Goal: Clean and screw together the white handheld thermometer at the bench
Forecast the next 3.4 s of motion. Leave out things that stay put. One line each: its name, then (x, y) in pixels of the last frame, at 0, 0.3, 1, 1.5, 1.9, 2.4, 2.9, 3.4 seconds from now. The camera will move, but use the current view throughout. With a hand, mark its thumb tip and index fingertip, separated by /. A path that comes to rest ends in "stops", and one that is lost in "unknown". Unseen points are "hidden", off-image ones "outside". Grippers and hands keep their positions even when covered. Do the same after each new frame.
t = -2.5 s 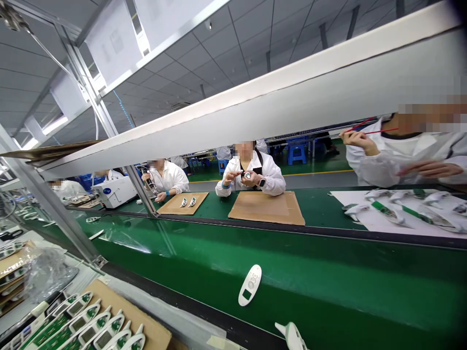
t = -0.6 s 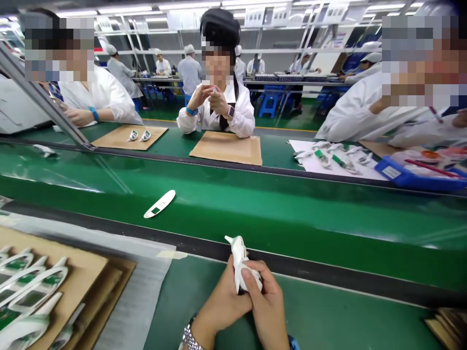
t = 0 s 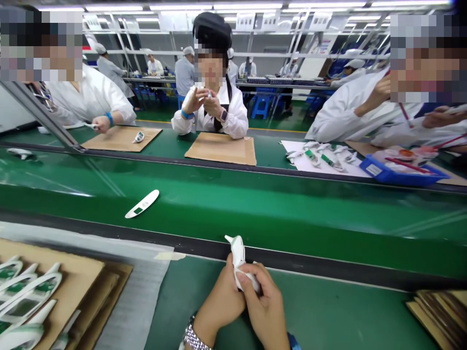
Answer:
white handheld thermometer: (238, 258) (235, 255) (233, 254) (232, 256) (233, 256) (215, 338) hidden hidden
white wiping cloth: (250, 280) (248, 271) (246, 269) (243, 268) (247, 265) outside hidden hidden
left hand: (252, 283)/(247, 259) (256, 283)/(248, 259) (252, 277)/(245, 259) (254, 273)/(245, 256) (256, 276)/(246, 258) outside/(238, 336) unknown
right hand: (240, 273)/(236, 273) (240, 257)/(237, 259) (238, 258)/(236, 260) (235, 257)/(234, 261) (237, 254)/(237, 257) outside unknown

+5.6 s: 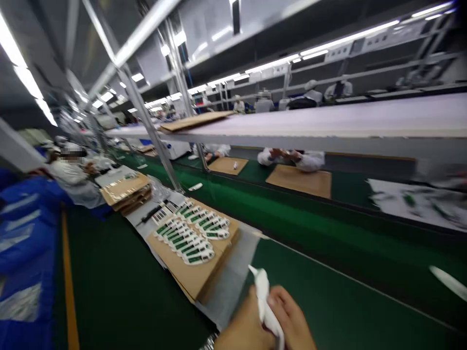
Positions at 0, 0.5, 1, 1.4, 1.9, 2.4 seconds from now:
white handheld thermometer: hidden (261, 297) (263, 298) (263, 296) (251, 282) (241, 282)
white wiping cloth: hidden (274, 336) (276, 337) (287, 332) (277, 286) (255, 302)

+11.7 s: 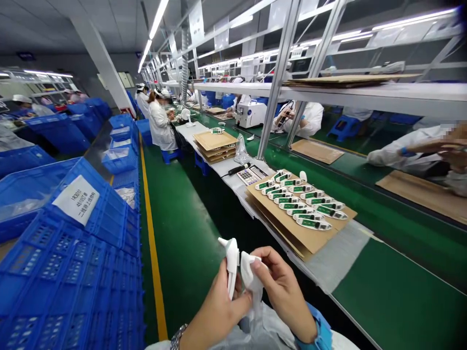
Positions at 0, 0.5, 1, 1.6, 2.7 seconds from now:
white handheld thermometer: (231, 264) (255, 222) (257, 194) (218, 178) hidden
white wiping cloth: (250, 273) (264, 215) (268, 195) (222, 170) (162, 147)
left hand: (253, 291)/(240, 254) (270, 238)/(262, 218) (271, 207)/(264, 194) (221, 185)/(219, 174) unknown
right hand: (253, 258)/(250, 261) (262, 209)/(257, 210) (267, 187)/(263, 188) (220, 164)/(220, 166) (162, 148)/(158, 145)

